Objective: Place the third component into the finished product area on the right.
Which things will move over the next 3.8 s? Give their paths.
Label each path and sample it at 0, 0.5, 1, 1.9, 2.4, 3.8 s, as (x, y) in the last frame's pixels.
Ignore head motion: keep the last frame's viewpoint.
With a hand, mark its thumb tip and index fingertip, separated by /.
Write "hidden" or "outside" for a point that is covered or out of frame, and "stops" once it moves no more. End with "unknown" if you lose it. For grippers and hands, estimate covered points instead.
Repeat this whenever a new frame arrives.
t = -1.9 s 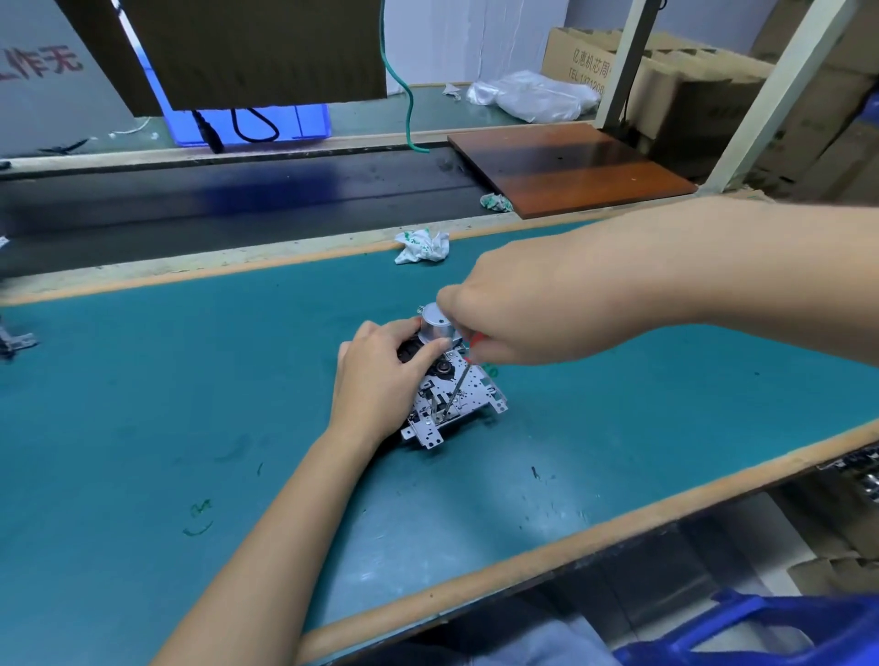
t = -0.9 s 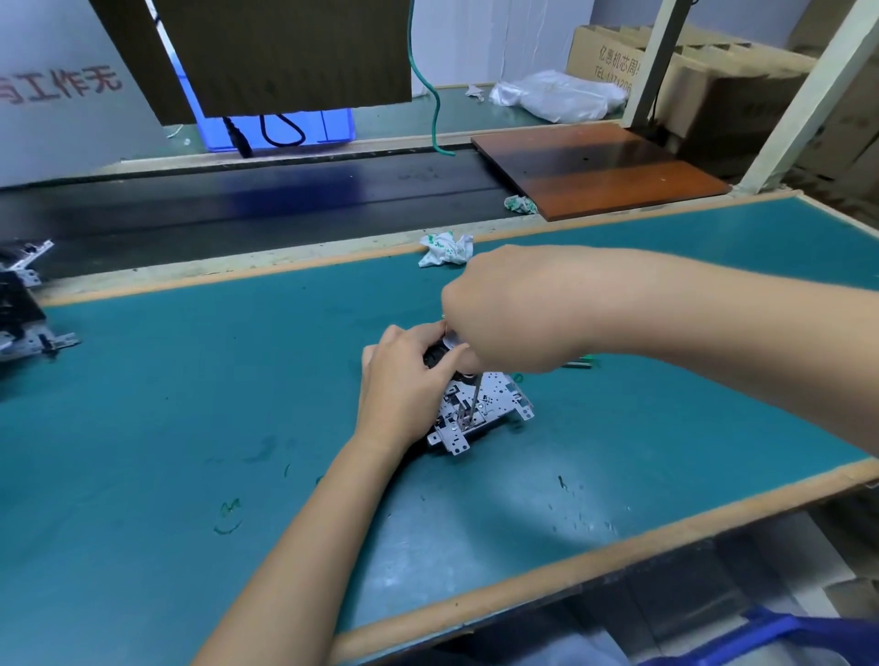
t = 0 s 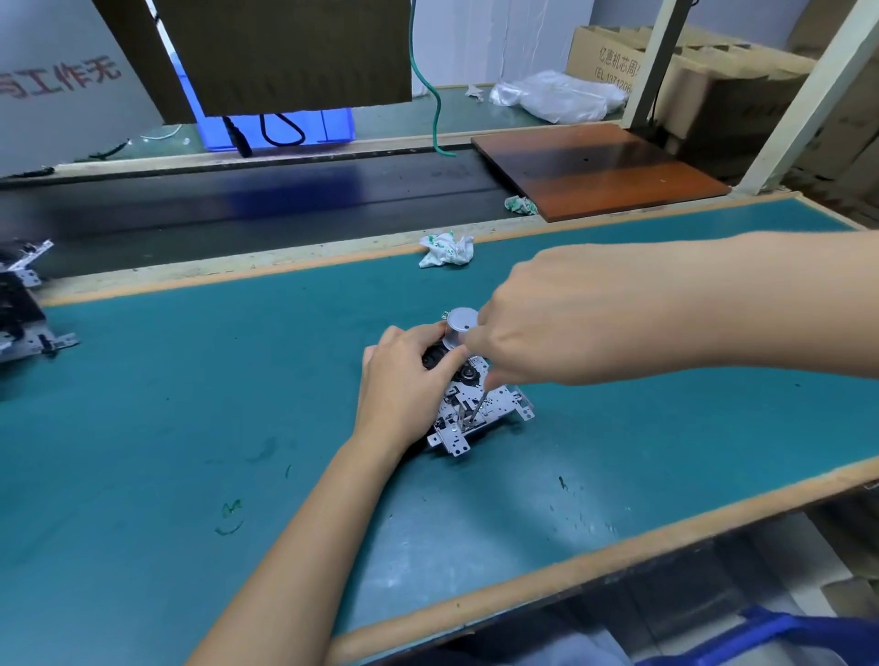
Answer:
red-handled screwdriver: (485, 390) (489, 385) (511, 373) (514, 370) (500, 374) (497, 377)
left hand: (461, 346)/(454, 367) (464, 345)/(461, 368) (469, 336)/(466, 347) (466, 338)/(462, 357) (512, 415)/(517, 392) (513, 379)/(517, 377)
right hand: (473, 374)/(485, 354) (465, 367)/(507, 359) (491, 346)/(554, 356) (486, 347)/(541, 363) (488, 332)/(476, 322) (475, 354)/(519, 324)

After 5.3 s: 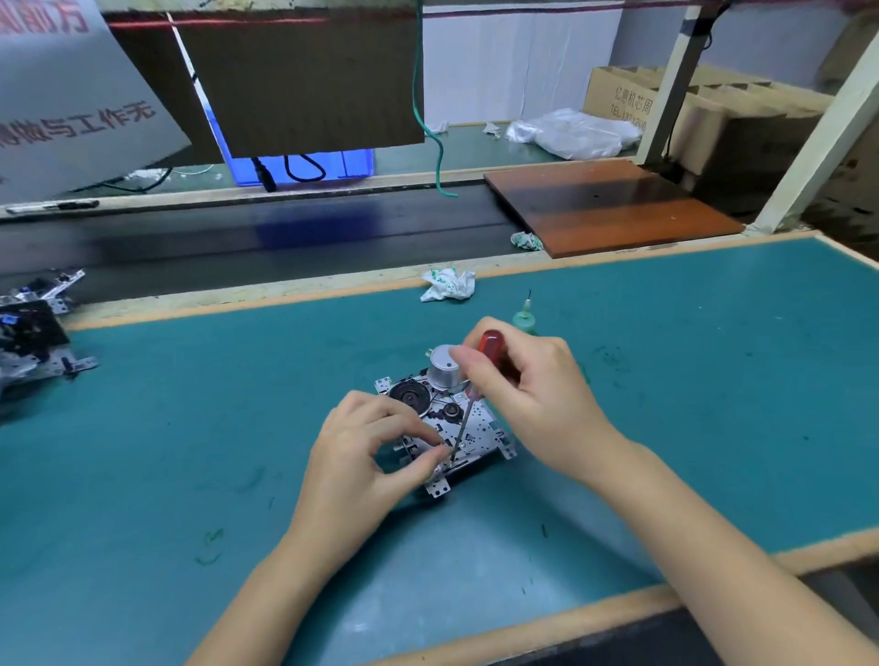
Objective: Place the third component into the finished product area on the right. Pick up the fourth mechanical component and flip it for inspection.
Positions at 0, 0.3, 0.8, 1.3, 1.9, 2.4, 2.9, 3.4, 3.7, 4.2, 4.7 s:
red-handled screwdriver: (477, 386) (471, 389) (490, 383) (500, 395) (490, 394) (485, 395) (486, 393) (484, 395) (468, 404) (466, 409) (464, 413)
left hand: (452, 444)/(445, 443) (451, 447)/(445, 446) (449, 446)/(443, 443) (448, 444)/(444, 442) (447, 443)/(441, 443) (448, 447)/(444, 445) (447, 445)/(443, 445) (447, 445)/(443, 445) (448, 444)/(443, 446) (476, 492)/(419, 370) (470, 478)/(400, 360)
right hand: (451, 345)/(470, 375) (444, 354)/(464, 381) (518, 309)/(497, 345) (527, 331)/(505, 366) (500, 339)/(486, 374) (495, 336)/(482, 374) (499, 335)/(486, 369) (490, 344)/(480, 376) (437, 383)/(470, 375) unknown

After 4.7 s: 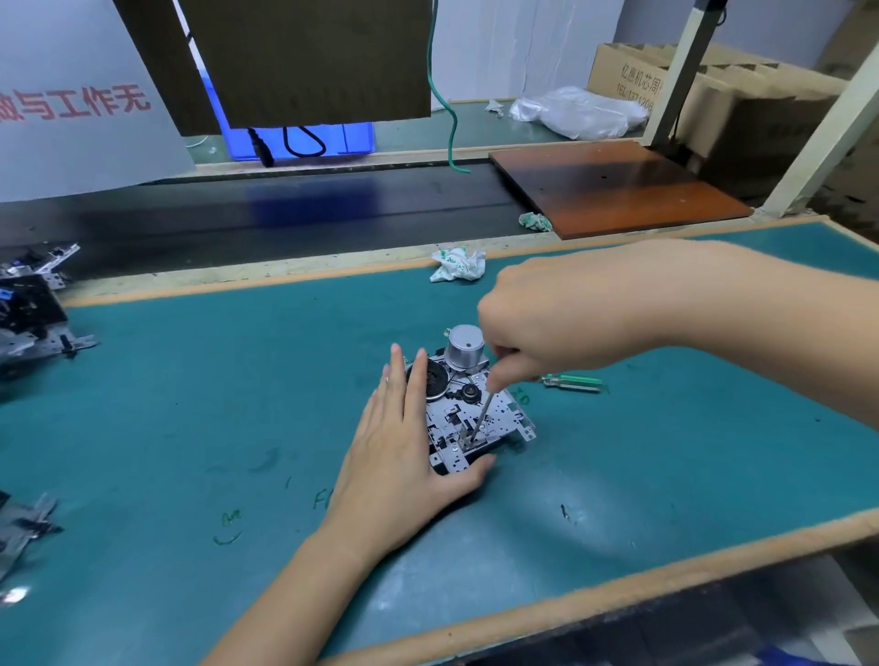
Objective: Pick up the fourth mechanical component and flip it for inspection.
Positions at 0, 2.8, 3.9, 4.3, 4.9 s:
metal cassette mechanism with silver motor: (460, 405) (453, 424) (456, 409) (450, 405) (449, 409)
red-handled screwdriver: (490, 393) (478, 429) (488, 408) (481, 430) (476, 430)
left hand: (491, 458)/(417, 340) (495, 468)/(433, 351) (499, 471)/(413, 350) (495, 468)/(415, 352) (496, 464)/(422, 365)
right hand: (472, 386)/(530, 354) (478, 367)/(494, 377) (480, 395)/(502, 416) (496, 376)/(507, 388) (474, 376)/(490, 394)

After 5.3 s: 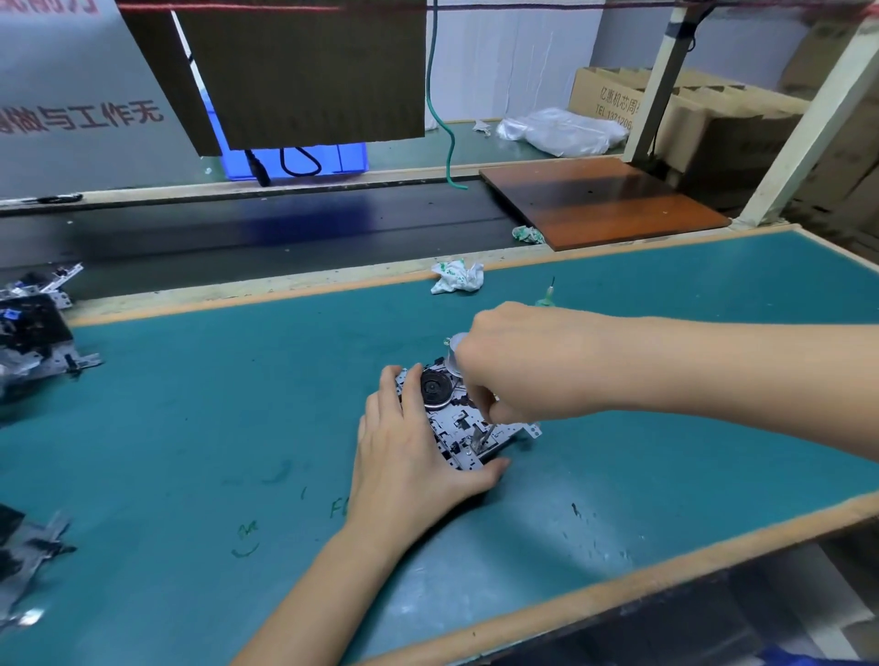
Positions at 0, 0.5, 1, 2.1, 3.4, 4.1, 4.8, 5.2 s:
metal cassette mechanism with silver motor: (460, 415) (466, 414) (467, 411) (477, 406) (478, 405) (471, 409) (494, 428) (488, 433)
red-handled screwdriver: (489, 428) (495, 423) (519, 415) (610, 341) (605, 352) (592, 369) (611, 387) (611, 387)
left hand: (509, 466)/(428, 365) (512, 467)/(422, 362) (510, 469)/(419, 359) (483, 426)/(472, 433) (488, 426)/(478, 429) (445, 396)/(417, 360) (489, 509)/(452, 390) (497, 496)/(450, 399)
right hand: (490, 383)/(501, 395) (491, 407)/(492, 396) (515, 406)/(516, 415) (620, 343)/(604, 350) (606, 353)/(599, 355) (557, 385)/(549, 396) (510, 504)/(496, 364) (503, 490)/(482, 373)

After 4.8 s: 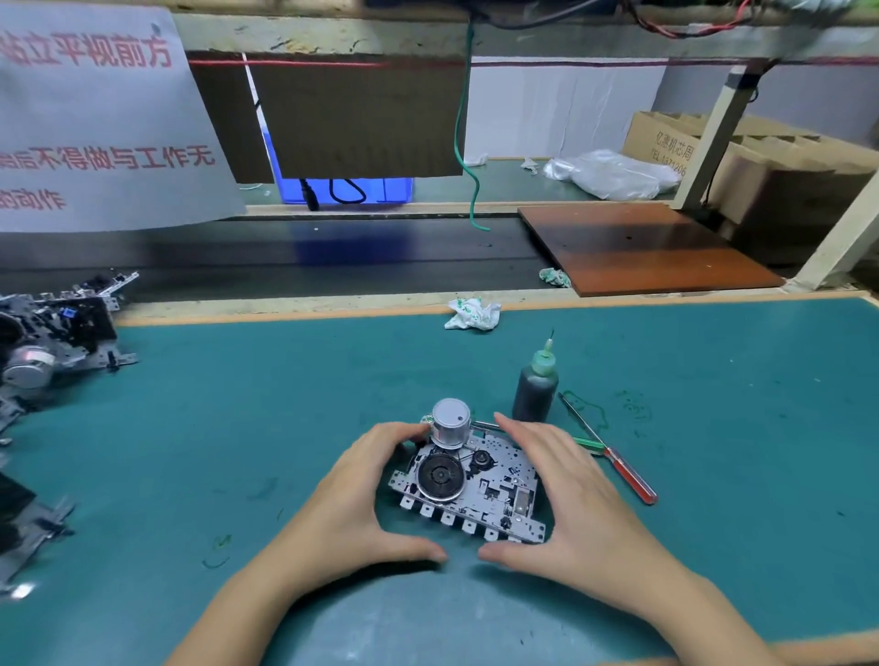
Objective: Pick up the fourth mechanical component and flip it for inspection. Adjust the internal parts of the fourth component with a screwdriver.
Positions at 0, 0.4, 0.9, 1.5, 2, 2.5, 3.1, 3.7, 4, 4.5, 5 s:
metal cassette mechanism with silver motor: (470, 479) (466, 482) (450, 438) (402, 427) (401, 426) (429, 524) (451, 498) (469, 508) (466, 504) (465, 496) (463, 477)
left hand: (451, 564)/(436, 433) (461, 552)/(431, 442) (391, 373)/(453, 437) (338, 376)/(430, 388) (326, 374)/(428, 390) (434, 411)/(475, 464) (463, 600)/(397, 560) (457, 606)/(384, 590) (465, 595)/(378, 584) (438, 533)/(386, 569) (399, 428)/(381, 532)
right hand: (472, 563)/(483, 412) (474, 545)/(473, 418) (499, 429)/(367, 452) (473, 434)/(463, 449) (486, 423)/(477, 433) (481, 560)/(486, 470) (490, 530)/(543, 524) (496, 561)/(557, 533) (499, 550)/(556, 541) (508, 528)/(550, 540) (493, 422)/(547, 501)

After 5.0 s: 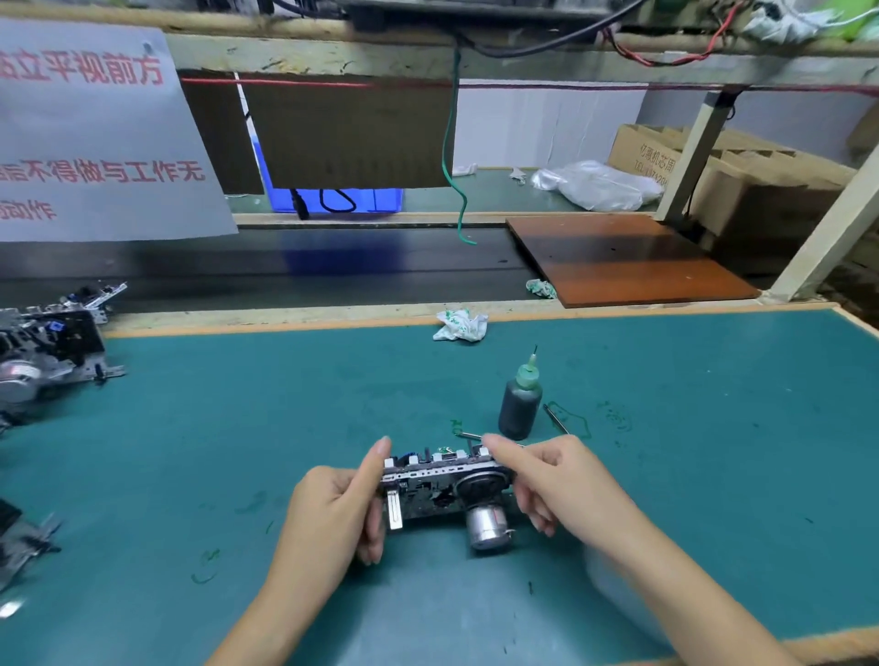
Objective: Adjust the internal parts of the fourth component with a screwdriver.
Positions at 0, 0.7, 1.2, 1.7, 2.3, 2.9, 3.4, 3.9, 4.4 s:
metal cassette mechanism with silver motor: (448, 490) (461, 483) (460, 486) (461, 482) (466, 482) (466, 481) (463, 481) (462, 486) (815, 480)
left hand: (386, 442)/(368, 545) (471, 460)/(483, 446) (466, 466)/(483, 432) (463, 469)/(484, 428) (466, 460)/(486, 440) (467, 464)/(492, 418) (463, 466)/(480, 430) (436, 458)/(424, 463) (815, 406)/(793, 389)
right hand: (477, 436)/(529, 512) (510, 452)/(520, 444) (472, 494)/(474, 453) (469, 495)/(472, 458) (496, 513)/(504, 492) (476, 495)/(471, 452) (504, 517)/(510, 494) (477, 449)/(513, 447) (866, 442)/outside

